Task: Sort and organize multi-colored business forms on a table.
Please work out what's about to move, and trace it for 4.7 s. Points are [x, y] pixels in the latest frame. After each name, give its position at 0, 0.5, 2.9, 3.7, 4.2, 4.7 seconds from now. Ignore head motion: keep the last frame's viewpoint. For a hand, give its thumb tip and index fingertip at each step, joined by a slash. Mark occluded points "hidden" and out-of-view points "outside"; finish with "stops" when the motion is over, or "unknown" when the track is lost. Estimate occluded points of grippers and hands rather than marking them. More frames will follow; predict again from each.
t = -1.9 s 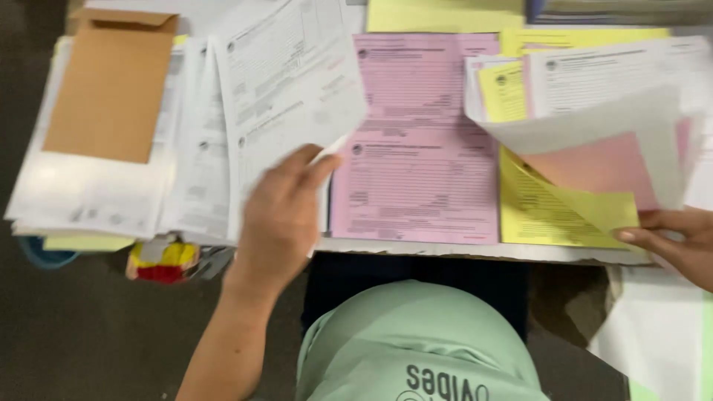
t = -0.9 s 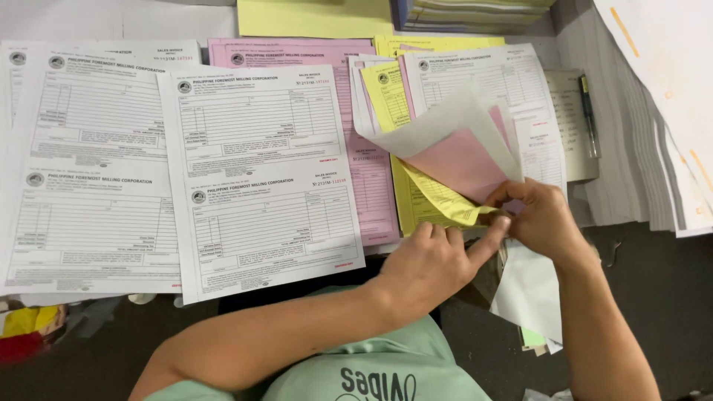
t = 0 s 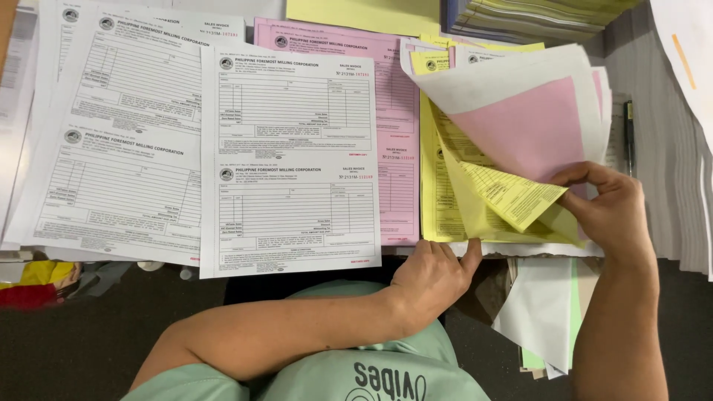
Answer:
white printed invoice form: [292, 159] [292, 159] [345, 144] [326, 131] [330, 135] [480, 110]
bundle of white, pink and yellow forms: [518, 134] [576, 113] hidden [608, 128] [569, 130] hidden
pink invoice form: [396, 150] [396, 150] [396, 150] [375, 192] [367, 168] hidden
left hand: [444, 271]/[471, 239] [438, 270]/[463, 237] [350, 247]/[363, 230] [340, 225]/[317, 219] [341, 198]/[325, 194] [494, 201]/[518, 168]
right hand: [555, 192]/[557, 185] [617, 162]/[633, 160] unknown

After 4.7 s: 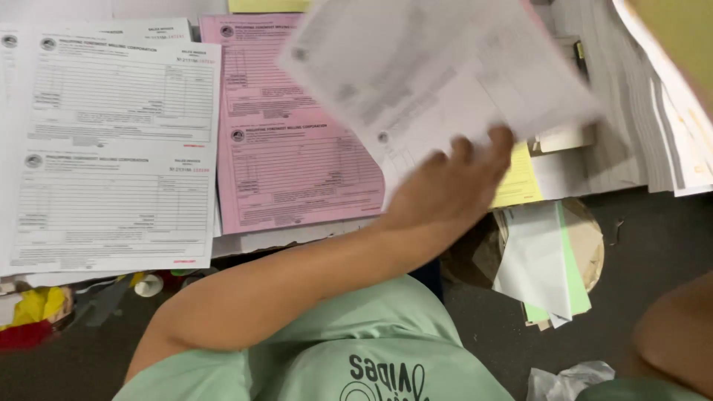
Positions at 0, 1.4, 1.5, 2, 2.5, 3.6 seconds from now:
white printed invoice form: [117, 150] [121, 160] [127, 166] [307, 144] [309, 145] [409, 183]
bundle of white, pink and yellow forms: hidden [504, 94] [504, 98] [519, 116] [511, 123] [504, 84]
left hand: [460, 179]/[480, 144] [118, 281]/[106, 279] [125, 265]/[105, 260] [325, 252]/[334, 239] [333, 233]/[337, 194] [458, 214]/[456, 208]

